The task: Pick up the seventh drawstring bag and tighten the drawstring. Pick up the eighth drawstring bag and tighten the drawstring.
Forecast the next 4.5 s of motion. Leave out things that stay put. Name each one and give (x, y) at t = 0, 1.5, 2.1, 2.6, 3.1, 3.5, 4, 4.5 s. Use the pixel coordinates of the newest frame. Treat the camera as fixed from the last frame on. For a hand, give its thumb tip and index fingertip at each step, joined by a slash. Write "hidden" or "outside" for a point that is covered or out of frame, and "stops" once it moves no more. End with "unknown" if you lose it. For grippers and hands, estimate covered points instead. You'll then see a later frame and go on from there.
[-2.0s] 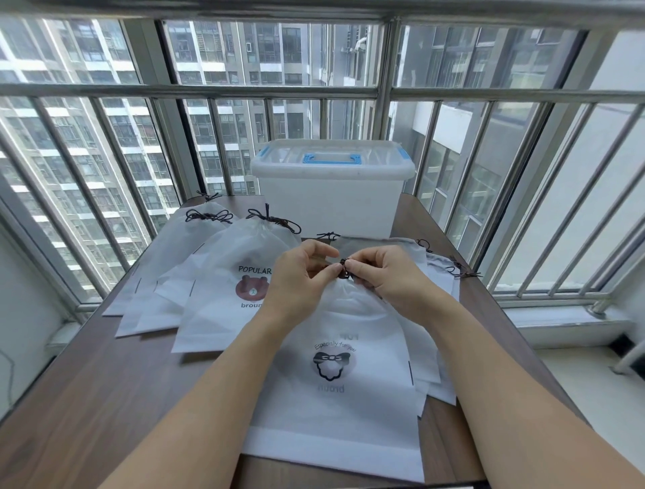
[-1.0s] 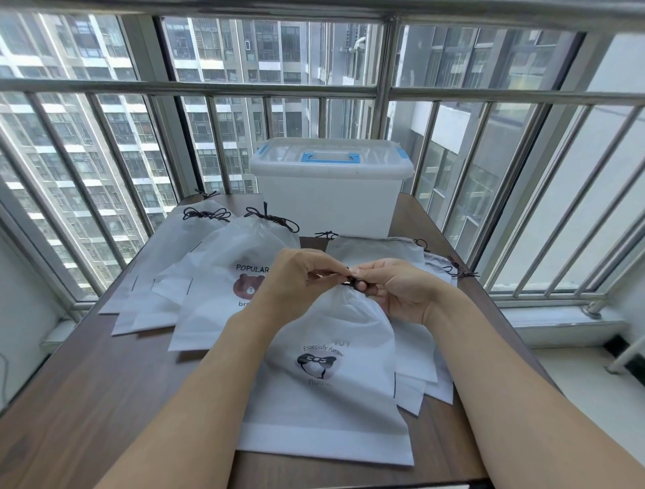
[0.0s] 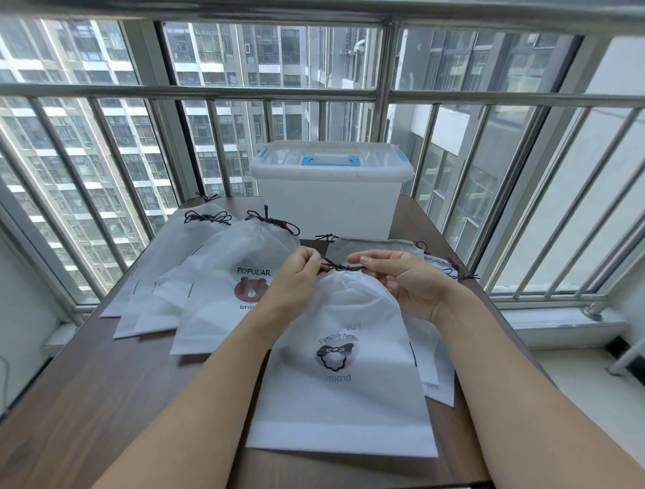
white drawstring bag with black cartoon print: (338, 359) (220, 303) stops
white drawstring bag with brown bear print: (421, 338) (361, 319) (411, 273) (340, 328) (340, 333) (336, 339) (336, 338) (330, 346)
left hand: (316, 252)/(325, 263) (264, 256)/(271, 201) (301, 228)/(318, 259) (323, 249)/(314, 236) (289, 225)/(305, 230) (258, 224)/(278, 235) (238, 231)/(254, 235) (226, 224)/(230, 242)
right hand: (361, 264)/(348, 262) (400, 261)/(408, 245) (437, 232)/(424, 219) (368, 242)/(373, 243) (386, 239)/(375, 241) (385, 238)/(392, 252) (407, 231)/(420, 251) (431, 238)/(442, 245)

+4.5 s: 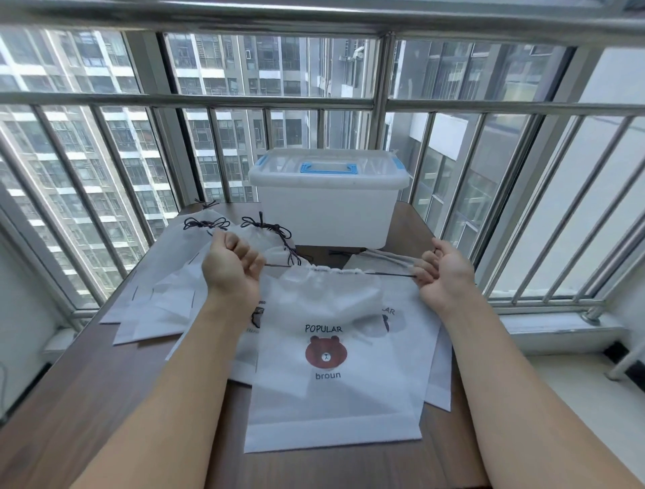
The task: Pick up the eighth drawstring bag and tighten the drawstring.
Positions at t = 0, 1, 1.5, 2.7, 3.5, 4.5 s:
white drawstring bag with brown bear print: (326, 353) (331, 365) (349, 371) (355, 378) (357, 378) (346, 362)
left hand: (224, 231)/(228, 249) (270, 220)/(277, 247) (331, 250)/(341, 271) (316, 250)/(343, 257) (294, 234)/(317, 239) (252, 228)/(276, 246)
right hand: (428, 245)/(438, 252) (335, 292)/(345, 300) (340, 253)/(326, 240) (368, 238)/(363, 254) (327, 277)/(338, 274) (391, 247)/(382, 237)

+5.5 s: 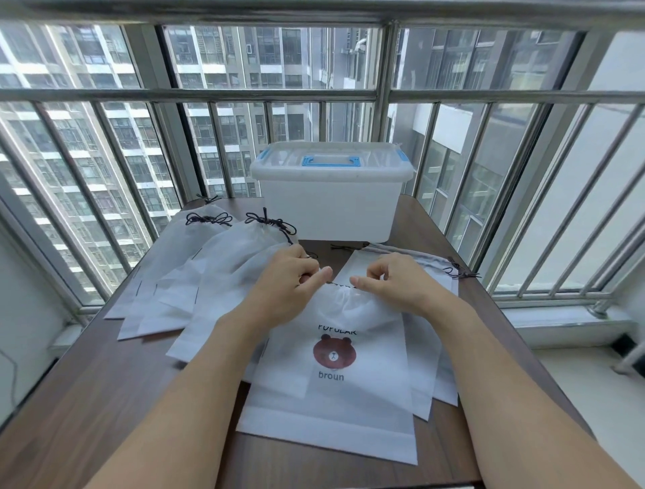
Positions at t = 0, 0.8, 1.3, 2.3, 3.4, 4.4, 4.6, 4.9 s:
white drawstring bag with brown bear print: (335, 356) (340, 357) (348, 366) (348, 357) (360, 360) (353, 354) (353, 352) (350, 348)
left hand: (327, 269)/(301, 290) (327, 256)/(341, 269) (338, 264)/(344, 287) (337, 270)/(337, 266) (342, 273)/(353, 272) (323, 254)/(345, 271) (339, 271)/(349, 274) (331, 260)/(335, 265)
right hand: (351, 280)/(387, 292) (341, 266)/(365, 285) (342, 270)/(334, 261) (350, 279)/(358, 269) (346, 255)/(345, 250) (339, 275)/(341, 277) (340, 272)/(341, 278) (346, 273)/(339, 269)

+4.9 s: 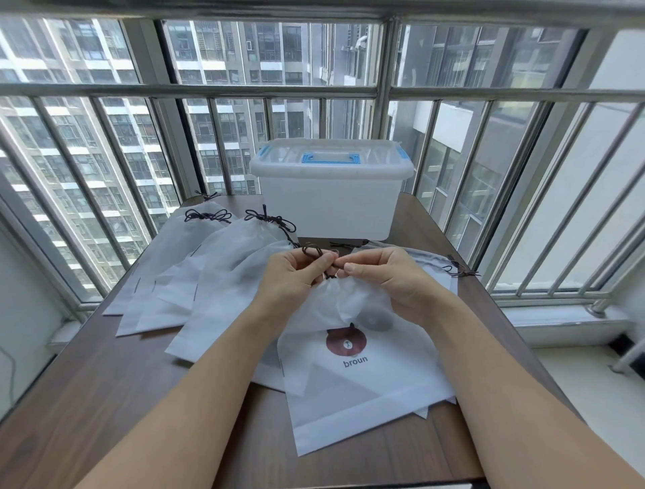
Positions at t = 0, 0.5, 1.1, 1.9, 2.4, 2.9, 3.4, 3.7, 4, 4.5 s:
left hand: (330, 257)/(334, 262) (332, 265)/(331, 259) (330, 260)/(336, 260) (337, 270)/(343, 263) (334, 263)/(338, 256) (336, 267)/(339, 268) (338, 271)/(342, 269) (337, 267)/(342, 266) stops
right hand: (345, 271)/(338, 266) (347, 275)/(349, 276) (344, 276)/(343, 271) (336, 279)/(330, 276) (346, 264)/(343, 261) (365, 273)/(354, 272) (348, 269)/(347, 263) (346, 272)/(340, 267) (342, 277)/(336, 270) (334, 276)/(338, 277)

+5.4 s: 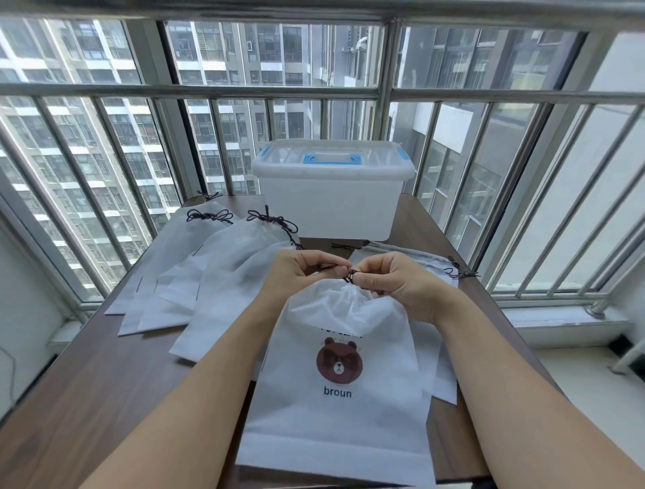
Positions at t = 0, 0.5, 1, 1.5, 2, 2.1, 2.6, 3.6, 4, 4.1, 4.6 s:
white drawstring bag with brown bear print: (340, 365) (344, 361) (350, 356) (353, 352) (355, 350) (357, 352) (352, 358) (339, 342) (323, 340) stops
left hand: (344, 272)/(348, 266) (346, 277)/(350, 268) (342, 273)/(343, 264) (344, 272)/(344, 263) (345, 271)/(345, 262) (347, 273)/(349, 262) (347, 277)/(353, 269) (334, 262)/(337, 250) (333, 278)/(340, 263) (332, 275)/(336, 262) (338, 280)/(338, 276)
right hand: (352, 281)/(352, 284) (359, 270)/(354, 275) (352, 269)/(344, 261) (351, 262)/(348, 256) (357, 252)/(350, 243) (358, 253)/(344, 247) (342, 255)/(339, 283) (346, 261)/(346, 267) (342, 255)/(339, 265) (340, 258)/(339, 267) (337, 267)/(338, 278)

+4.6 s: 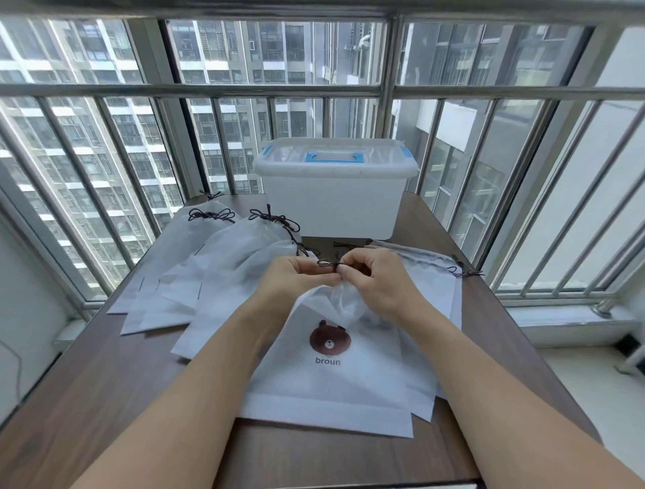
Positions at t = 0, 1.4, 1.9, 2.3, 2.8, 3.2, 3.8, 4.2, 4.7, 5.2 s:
white drawstring bag with brown bear print: (330, 343) (333, 335) (334, 336) (334, 334) (337, 333) (342, 337) (342, 331) (342, 333) (350, 331) (348, 327)
left hand: (340, 279)/(340, 275) (311, 258)/(312, 272) (343, 264)/(348, 256) (338, 264)/(343, 257) (332, 256)/(342, 262) (331, 260)/(344, 263) (334, 259)/(337, 253) (342, 261)/(344, 256) (316, 246)/(320, 254) (306, 237)/(310, 241)
right hand: (339, 266)/(340, 277) (348, 256)/(349, 267) (342, 259)/(340, 269) (341, 256)/(339, 267) (341, 255)/(342, 263) (341, 259)/(335, 257) (346, 256)/(337, 265) (349, 259)/(339, 269) (355, 256)/(352, 253) (359, 254)/(355, 267)

